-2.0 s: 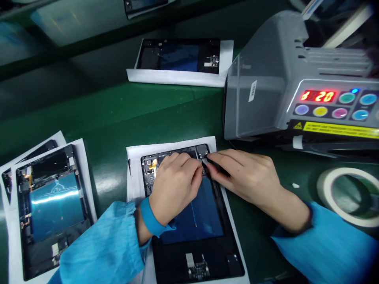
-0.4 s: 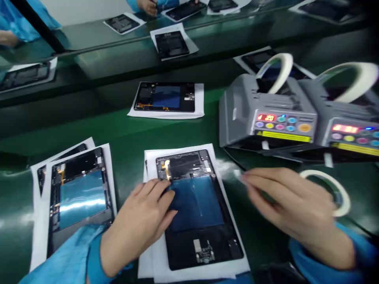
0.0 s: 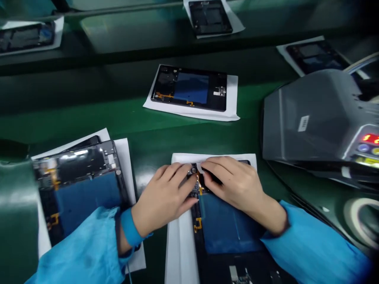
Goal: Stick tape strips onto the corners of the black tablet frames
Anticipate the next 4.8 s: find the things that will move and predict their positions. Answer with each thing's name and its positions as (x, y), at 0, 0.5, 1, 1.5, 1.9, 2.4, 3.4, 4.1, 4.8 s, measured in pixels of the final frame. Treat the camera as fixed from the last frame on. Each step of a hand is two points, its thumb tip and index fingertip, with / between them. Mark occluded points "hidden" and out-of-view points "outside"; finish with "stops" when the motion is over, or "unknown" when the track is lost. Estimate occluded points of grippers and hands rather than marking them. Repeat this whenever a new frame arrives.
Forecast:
black tablet frame on white sheet: (232, 226) (232, 226) (232, 226) (232, 226) (232, 226) (184, 227) (71, 205) stops
black tablet frame on white sheet: (191, 88) (191, 88) (191, 88) (191, 88) (191, 88) (191, 88) (166, 135) (243, 232) (229, 227)
left hand: (196, 198)/(196, 177) (196, 199)/(196, 180) (196, 200)/(196, 181) (192, 192)/(192, 172) (190, 170)/(188, 174) (142, 210)/(139, 189) (118, 217)/(145, 192) outside/(225, 243) (200, 259)/(200, 233)
right hand: (206, 171)/(201, 166) (205, 174)/(200, 170) (204, 176)/(199, 171) (208, 184)/(194, 174) (245, 215)/(232, 203) (304, 226)/(326, 220) (179, 176)/(185, 182) (334, 281)/(286, 235) (347, 175)/(346, 162)

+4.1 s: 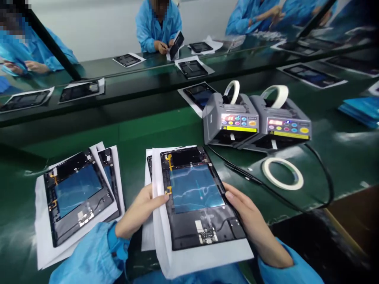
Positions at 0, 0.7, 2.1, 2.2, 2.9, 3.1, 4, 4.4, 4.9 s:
black tablet frame on white sheet: (198, 196) (188, 194) stops
small white tape strip: (232, 137) (232, 139) (202, 165) (201, 166) (196, 161) (203, 155) (199, 153) stops
left hand: (173, 196)/(174, 189) (154, 191)/(156, 182) (197, 158)/(197, 163) (197, 160)/(197, 164) (196, 162)/(195, 165) (196, 159)/(196, 163) stops
right hand: (224, 192)/(213, 183) (236, 143)/(236, 138) (204, 166)/(200, 161) (204, 167)/(200, 160) (203, 164)/(200, 159) (207, 158)/(205, 153) (203, 156)/(202, 154) stops

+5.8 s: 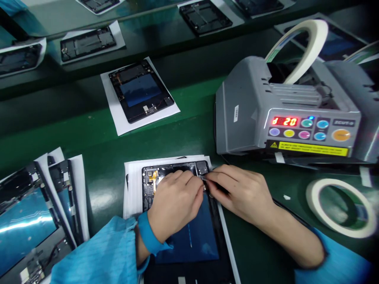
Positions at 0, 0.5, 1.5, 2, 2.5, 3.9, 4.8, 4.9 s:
small white tape strip: (365, 175) (365, 175) (365, 175) (365, 175) (365, 175) (161, 195) (154, 177) (154, 177)
left hand: (201, 187)/(200, 191) (203, 189)/(199, 193) (202, 187)/(200, 191) (202, 185)/(200, 189) (202, 188)/(197, 193) (155, 223)/(150, 194) (157, 212)/(155, 187) (157, 214)/(155, 187)
right hand: (210, 179)/(207, 180) (209, 184)/(207, 184) (212, 179)/(207, 179) (212, 179)/(207, 180) (210, 185)/(206, 184) (166, 196)/(162, 190) (157, 178)/(155, 175) (156, 179)/(154, 176)

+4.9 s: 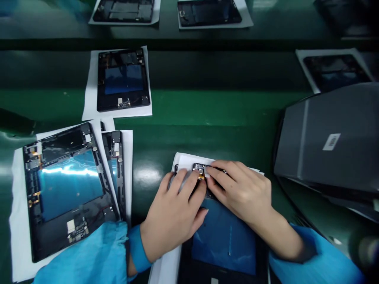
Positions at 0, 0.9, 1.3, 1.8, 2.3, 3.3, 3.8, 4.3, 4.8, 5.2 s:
black tablet frame on white sheet: (224, 235) (224, 235) (224, 235) (224, 235) (164, 248) (34, 217) stops
black tablet frame on white sheet: (123, 80) (123, 80) (123, 80) (123, 80) (123, 80) (91, 97) (224, 194) (205, 233) (208, 241) (211, 248)
small white tape strip: outside outside outside outside outside outside outside outside outside (253, 207)
left hand: (207, 208)/(205, 181) (207, 214)/(203, 186) (204, 206)/(205, 180) (193, 169)/(186, 172) (113, 197)/(105, 147) outside outside outside unknown
right hand: (211, 174)/(208, 170) (206, 180)/(208, 176) (216, 184)/(206, 171) (245, 226)/(228, 210) (326, 258)/outside (63, 119)/(70, 114) outside outside outside (261, 211)/(253, 201)

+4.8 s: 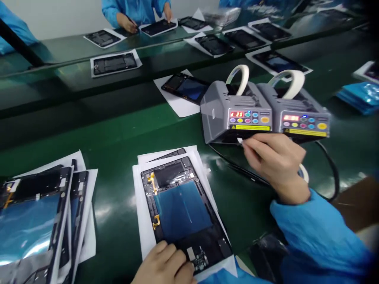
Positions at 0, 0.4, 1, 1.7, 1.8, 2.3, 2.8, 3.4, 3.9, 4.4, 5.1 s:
small white tape strip: (240, 141) (193, 172) (196, 185) (195, 190) (195, 188) (191, 166) (190, 167) stops
right hand: (243, 149)/(241, 148) (197, 172)/(192, 169) (200, 182)/(192, 172) (199, 186)/(192, 176) (199, 183)/(193, 173) (194, 165)/(191, 162) (194, 167)/(192, 164) (193, 169)/(191, 165) (194, 168)/(192, 166) (193, 167)/(191, 166) (196, 169)/(193, 168)

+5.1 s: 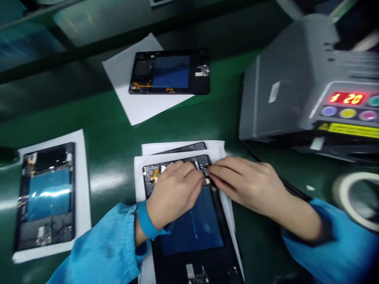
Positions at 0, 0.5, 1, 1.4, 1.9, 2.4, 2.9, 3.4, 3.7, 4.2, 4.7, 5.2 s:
small white tape strip: hidden hidden hidden hidden hidden hidden outside outside (300, 172) (144, 174) (145, 176) (144, 178)
left hand: (204, 179)/(202, 181) (203, 178)/(203, 180) (204, 179)/(203, 181) (204, 179)/(203, 181) (204, 179)/(202, 181) (203, 179)/(200, 183) (201, 176)/(202, 179) (209, 175)/(205, 177) (178, 198)/(178, 190) (156, 199)/(155, 181) stops
right hand: (216, 174)/(211, 170) (218, 172)/(212, 171) (215, 174)/(210, 172) (215, 175)/(211, 174) (214, 175)/(211, 174) (210, 175)/(211, 179) (213, 184)/(206, 173) outside unknown

